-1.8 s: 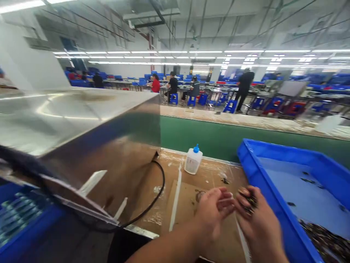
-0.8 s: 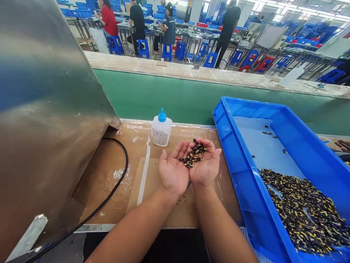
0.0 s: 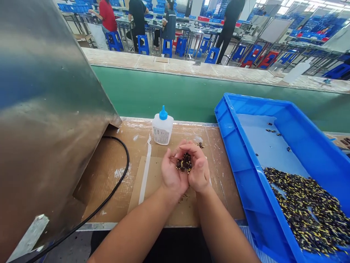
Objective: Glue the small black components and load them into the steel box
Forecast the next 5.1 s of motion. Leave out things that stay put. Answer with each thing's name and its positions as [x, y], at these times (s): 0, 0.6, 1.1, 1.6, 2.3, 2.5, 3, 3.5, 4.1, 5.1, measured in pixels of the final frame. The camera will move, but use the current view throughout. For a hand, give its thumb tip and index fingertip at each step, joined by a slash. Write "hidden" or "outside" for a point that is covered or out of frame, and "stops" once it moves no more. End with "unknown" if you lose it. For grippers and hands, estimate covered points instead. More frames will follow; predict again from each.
handful of small black-and-yellow components: [185, 163] [185, 160] [183, 160] [189, 154] [197, 147] stops
left hand: [170, 148]/[184, 143] [172, 148]/[186, 141] [176, 147]/[189, 148] [216, 116]/[206, 131] [234, 180]/[229, 178] [238, 194]/[235, 197] [150, 160]/[132, 174] [147, 171]/[147, 188] [165, 249]/[158, 261] [166, 206]/[155, 225]

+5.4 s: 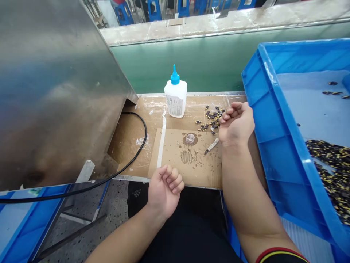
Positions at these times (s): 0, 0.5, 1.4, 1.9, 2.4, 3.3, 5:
white glue bottle with blue nozzle: [176, 96] [174, 98] [216, 149] [217, 145] [219, 156] [190, 174] [169, 91]
left hand: [170, 163]/[163, 177] [167, 169]/[162, 185] [149, 166]/[144, 177] [150, 166]/[144, 177] [150, 166]/[145, 176] [177, 186]/[178, 171] unknown
right hand: [245, 99]/[233, 106] [172, 108]/[178, 89] [221, 157]/[215, 135] [222, 155]/[217, 133] [220, 161]/[224, 138] unknown

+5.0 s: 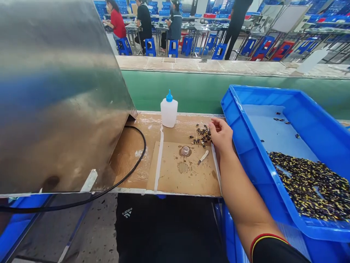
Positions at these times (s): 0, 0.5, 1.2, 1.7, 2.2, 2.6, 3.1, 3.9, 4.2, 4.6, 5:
small dark oval shell piece: hidden hidden hidden hidden hidden [186, 137] [182, 138] [183, 139] [182, 140] [183, 140] [178, 138]
single small black-and-yellow component: hidden hidden hidden hidden [193, 130] [192, 134] [184, 138] hidden hidden hidden hidden
right hand: [210, 123]/[210, 119] [204, 132]/[202, 131] [192, 137]/[189, 137] [196, 134]/[194, 135] [193, 131]/[191, 131] [192, 135]/[190, 138] [185, 138]/[185, 141] [184, 137]/[185, 142] [183, 137]/[184, 145] [183, 138]/[185, 146] [189, 139]/[181, 139]

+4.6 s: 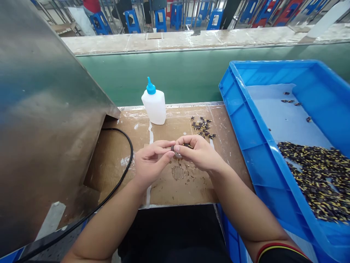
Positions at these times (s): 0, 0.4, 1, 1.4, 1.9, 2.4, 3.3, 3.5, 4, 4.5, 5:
small dark oval shell piece: [172, 148] [166, 145] [156, 146] [155, 142] [156, 142] stops
single small black-and-yellow component: hidden hidden [190, 140] [187, 147] [182, 151] [178, 149] [175, 150] [176, 149] [181, 147] stops
left hand: [173, 153]/[174, 154] [167, 149]/[165, 151] [157, 148]/[153, 151] stops
right hand: [172, 146]/[176, 153] [180, 145]/[170, 146] [192, 135]/[188, 134] [189, 145]/[187, 146] [186, 150]/[182, 152] [184, 147]/[178, 150] [183, 148]/[177, 151] [183, 146]/[177, 149] [183, 145]/[180, 147] [184, 144]/[180, 146] [184, 143]/[182, 143]

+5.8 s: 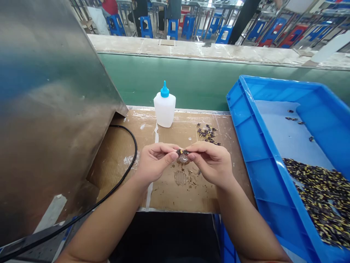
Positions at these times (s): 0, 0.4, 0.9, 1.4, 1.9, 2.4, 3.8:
left hand: [178, 155]/[176, 155] [178, 154]/[176, 155] [180, 154]/[178, 156] [180, 155]/[179, 156] [180, 155]/[180, 156] [178, 153]/[181, 152] [181, 152]/[181, 145]

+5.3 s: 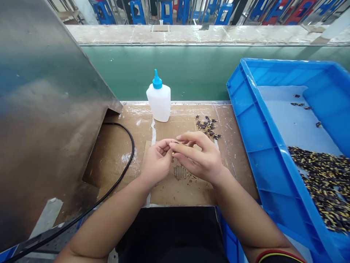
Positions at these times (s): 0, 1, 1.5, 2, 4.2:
single small black-and-yellow component: hidden [188, 153] [185, 156] [189, 146] hidden
left hand: [180, 147]/[179, 145] [183, 157]/[186, 156] [184, 160]/[184, 164] [186, 158]/[188, 155] unknown
right hand: [177, 150]/[173, 148] [181, 145]/[184, 150] [176, 149]/[181, 152] [186, 149]/[187, 146] unknown

